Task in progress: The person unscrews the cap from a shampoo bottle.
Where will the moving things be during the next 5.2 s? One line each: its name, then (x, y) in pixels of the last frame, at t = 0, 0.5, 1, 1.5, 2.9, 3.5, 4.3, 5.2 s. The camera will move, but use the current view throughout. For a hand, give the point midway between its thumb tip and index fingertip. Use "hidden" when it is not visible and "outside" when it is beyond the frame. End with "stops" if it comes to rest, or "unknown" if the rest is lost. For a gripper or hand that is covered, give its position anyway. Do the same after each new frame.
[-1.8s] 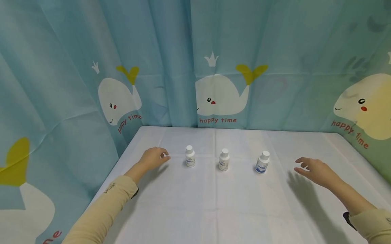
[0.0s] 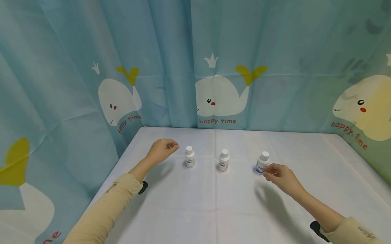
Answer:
small white bottle: (190, 159) (190, 159) (190, 159) (190, 159) (190, 159) (190, 159) (191, 160) (199, 171)
white screw cap: (189, 148) (189, 148) (189, 148) (189, 148) (189, 148) (189, 148) (190, 149) (198, 159)
left hand: (178, 147) (180, 143) (184, 143) (188, 144) (191, 148) (192, 148) (192, 150) (201, 160)
right hand: (263, 175) (245, 178) (232, 179) (218, 179) (197, 165) (192, 156) (190, 159) (197, 170)

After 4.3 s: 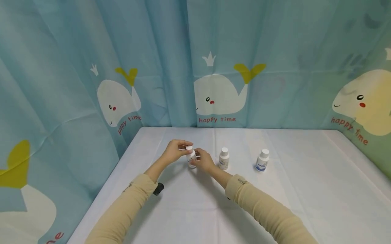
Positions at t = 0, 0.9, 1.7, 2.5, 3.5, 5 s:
small white bottle: (191, 159) (199, 170) (214, 168) (226, 175) (228, 171) (230, 171)
white screw cap: (190, 148) (197, 157) (208, 157) (220, 160) (219, 158) (221, 156)
left hand: (192, 149) (201, 159) (210, 157) (223, 159) (222, 159) (225, 155)
right hand: (190, 158) (197, 168) (211, 171) (225, 173) (226, 168) (228, 166)

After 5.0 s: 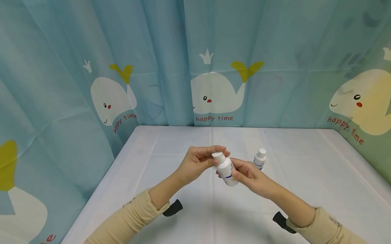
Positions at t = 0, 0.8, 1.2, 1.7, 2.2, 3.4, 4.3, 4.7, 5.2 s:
small white bottle: (227, 172) (225, 164) (225, 162) (228, 160) (228, 160) (228, 161) stops
white screw cap: (218, 157) (216, 150) (216, 148) (218, 147) (219, 147) (218, 147) (216, 151) stops
left hand: (222, 157) (222, 149) (222, 148) (219, 145) (218, 147) (217, 147) stops
right hand: (225, 167) (222, 161) (222, 159) (225, 158) (225, 158) (225, 160) stops

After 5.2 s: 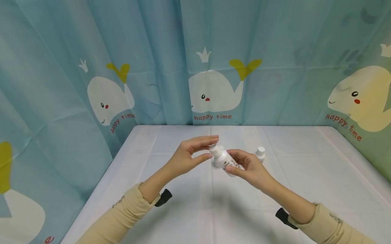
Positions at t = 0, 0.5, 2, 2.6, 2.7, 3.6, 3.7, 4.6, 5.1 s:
left hand: (214, 149) (216, 152) (216, 156) (216, 156) (215, 156) (213, 155) (213, 153) (216, 158) (214, 159)

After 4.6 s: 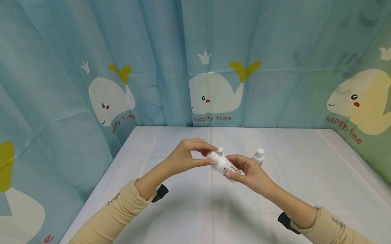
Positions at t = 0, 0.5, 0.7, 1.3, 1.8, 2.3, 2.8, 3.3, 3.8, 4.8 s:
white screw cap: (213, 157) (213, 156) (213, 156) (213, 157) (213, 159) (211, 158) (209, 158) (205, 162) (201, 169) (194, 178)
left hand: (215, 158) (213, 159) (214, 156) (216, 160) (215, 161) (213, 160) (211, 160) (208, 164) (204, 172) (197, 181)

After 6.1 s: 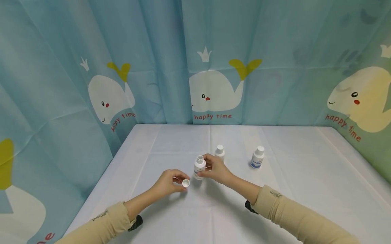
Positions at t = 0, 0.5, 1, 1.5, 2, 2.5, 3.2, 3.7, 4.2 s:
small white bottle: (200, 167) (191, 165) (188, 160) (186, 159) stops
left hand: (188, 186) (183, 187) (183, 189) (183, 190) (184, 191) (182, 192) (183, 193) (183, 192) (184, 188)
right hand: (198, 168) (189, 165) (186, 160) (185, 159) (184, 157) (184, 158) (185, 158) (188, 159) (190, 163)

